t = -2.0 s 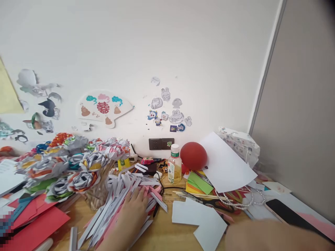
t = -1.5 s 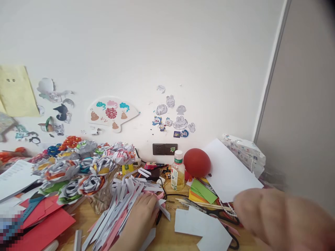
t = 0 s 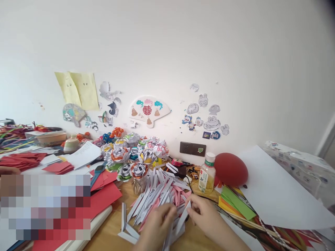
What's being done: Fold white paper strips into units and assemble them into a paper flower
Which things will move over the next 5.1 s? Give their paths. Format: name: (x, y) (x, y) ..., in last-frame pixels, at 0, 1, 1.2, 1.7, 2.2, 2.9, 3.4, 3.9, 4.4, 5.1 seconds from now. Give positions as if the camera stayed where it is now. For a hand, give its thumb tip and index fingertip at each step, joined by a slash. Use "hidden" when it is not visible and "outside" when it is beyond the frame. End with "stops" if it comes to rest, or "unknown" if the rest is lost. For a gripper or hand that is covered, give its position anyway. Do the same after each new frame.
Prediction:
stacked bundle of folded paper units: hidden hidden (174, 205) (177, 211) (181, 210) (179, 211) (170, 205) (171, 205) (172, 209) (177, 209)
folded white paper strip: hidden hidden hidden hidden outside outside outside (184, 209) (179, 202) hidden
left hand: (173, 205)/(173, 217) (155, 195)/(154, 195) (177, 213)/(173, 215) (181, 214)/(178, 221) (182, 219)/(184, 223) (177, 222)/(182, 221) (174, 204)/(172, 207) (177, 207)/(175, 209) (180, 210)/(176, 211) (178, 218)/(180, 208)
right hand: (191, 210)/(187, 211) (195, 202)/(190, 196) (184, 211)/(181, 200) (181, 218)/(183, 218) (185, 209)/(191, 214) (184, 209)/(182, 207) outside (187, 222)/(185, 216) (186, 211)/(185, 213) (180, 217)/(180, 212)

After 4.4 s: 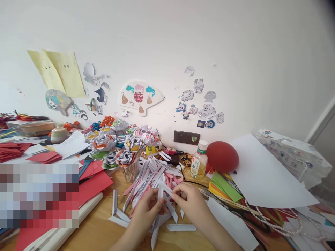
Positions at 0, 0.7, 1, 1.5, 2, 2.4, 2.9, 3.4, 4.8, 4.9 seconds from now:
stacked bundle of folded paper units: (161, 195) (166, 195) (170, 194) (171, 198) (171, 199) (167, 211) (157, 196) (158, 197) (162, 196) (163, 196)
left hand: (168, 197)/(165, 197) (166, 203)/(170, 194) (167, 212)/(170, 193) (167, 203)/(173, 195) (170, 206)/(176, 199) (172, 203)/(173, 221) (160, 190)/(158, 204) (161, 191)/(162, 201) (164, 200)/(164, 202) (166, 201)/(166, 209)
right hand: (174, 197)/(173, 199) (168, 202)/(169, 198) (169, 198)/(173, 202) (176, 186)/(175, 183) (176, 193)/(172, 190) (175, 196)/(169, 201) (180, 197)/(171, 188) (172, 193)/(169, 196) (169, 203)/(165, 206) (172, 199)/(167, 189)

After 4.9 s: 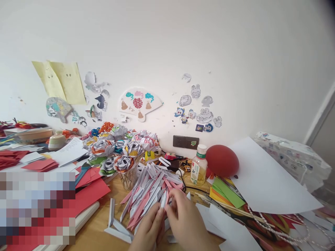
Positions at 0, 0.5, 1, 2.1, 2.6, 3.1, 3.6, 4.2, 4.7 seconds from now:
stacked bundle of folded paper units: (163, 204) (163, 211) (164, 206) (158, 207) (161, 215) (165, 212) (164, 214) (150, 201) (151, 200)
left hand: (165, 208)/(166, 217) (166, 208)/(167, 224) (164, 206)/(167, 216) (159, 207)/(158, 203) (165, 206)/(168, 221) (166, 209)/(169, 223) (171, 209)/(169, 227) (155, 198)/(153, 203) (148, 204)/(150, 203)
right hand: (172, 206)/(167, 196) (165, 208)/(162, 191) (170, 198)/(166, 189) (164, 209)/(165, 215) (164, 207)/(165, 192) (169, 202)/(166, 200) (170, 206)/(165, 204) (177, 208)/(168, 195) (178, 208)/(170, 201)

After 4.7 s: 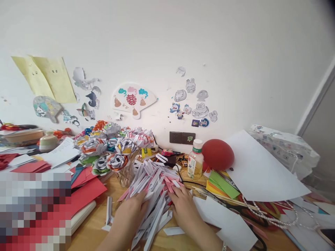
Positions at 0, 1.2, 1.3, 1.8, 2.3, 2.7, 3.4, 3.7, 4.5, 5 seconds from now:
stacked bundle of folded paper units: (148, 197) (152, 204) (152, 204) (143, 192) (143, 193) (146, 195) (141, 194) (144, 200) (152, 212) (156, 217)
folded pink paper strip: hidden (161, 193) (161, 193) (176, 182) hidden hidden hidden hidden hidden hidden
folded white paper strip: hidden hidden hidden hidden hidden hidden (168, 184) (160, 191) (158, 194) (161, 200)
left hand: (145, 200)/(147, 199) (164, 201)/(156, 214) (164, 201)/(157, 214) (147, 192)/(144, 200) (145, 192)/(141, 202) (152, 196)/(149, 202) (152, 190)/(147, 202) (157, 195)/(151, 210) (167, 209)/(160, 220) (165, 218)/(162, 235)
right hand: (175, 202)/(167, 196) (164, 199)/(163, 198) (164, 199)/(163, 200) (176, 189)/(177, 190) (176, 200)/(171, 201) (166, 208)/(156, 199) (174, 188)/(170, 184) (170, 189)/(167, 195) (163, 201)/(166, 208) (163, 200)/(160, 183)

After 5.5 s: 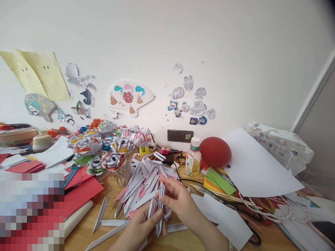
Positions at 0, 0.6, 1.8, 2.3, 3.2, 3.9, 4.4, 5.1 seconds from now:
stacked bundle of folded paper units: (155, 209) (145, 197) (138, 195) (134, 191) (133, 191) (138, 193) (141, 193) (143, 194)
folded white paper strip: (161, 199) (149, 190) hidden hidden hidden hidden hidden hidden
folded pink paper strip: hidden hidden hidden hidden (145, 230) (158, 192) (159, 191) (162, 184)
left hand: (164, 207)/(163, 217) (154, 191)/(154, 205) (148, 188)/(148, 200) (145, 184)/(146, 199) (145, 185)/(146, 200) (148, 188)/(147, 195) (150, 190)/(148, 198) (153, 191)/(155, 198)
right hand: (162, 194)/(160, 178) (177, 192)/(176, 190) (160, 205)/(157, 198) (152, 218)/(153, 212) (149, 234)/(152, 216) (170, 189)/(164, 186) (171, 195)/(160, 195) (170, 188)/(164, 187)

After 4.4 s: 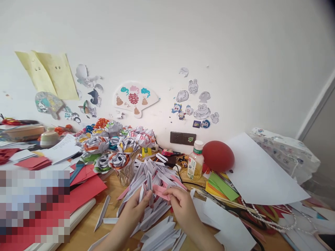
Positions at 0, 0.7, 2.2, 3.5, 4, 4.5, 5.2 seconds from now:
stacked bundle of folded paper units: (144, 194) (146, 194) (150, 201) (138, 193) stops
folded pink paper strip: (162, 192) (164, 186) (155, 194) (143, 185) stops
folded white paper strip: hidden hidden hidden (153, 242) (155, 225) (156, 216) (158, 204)
left hand: (154, 191)/(150, 199) (156, 192)/(157, 199) (161, 199)/(154, 209) (149, 186)/(150, 197) stops
right hand: (173, 197)/(162, 196) (172, 190)/(167, 189) (163, 202)/(161, 206) (162, 233)/(160, 231) (161, 230)/(157, 221) (164, 234)/(160, 233) (164, 210)/(160, 206)

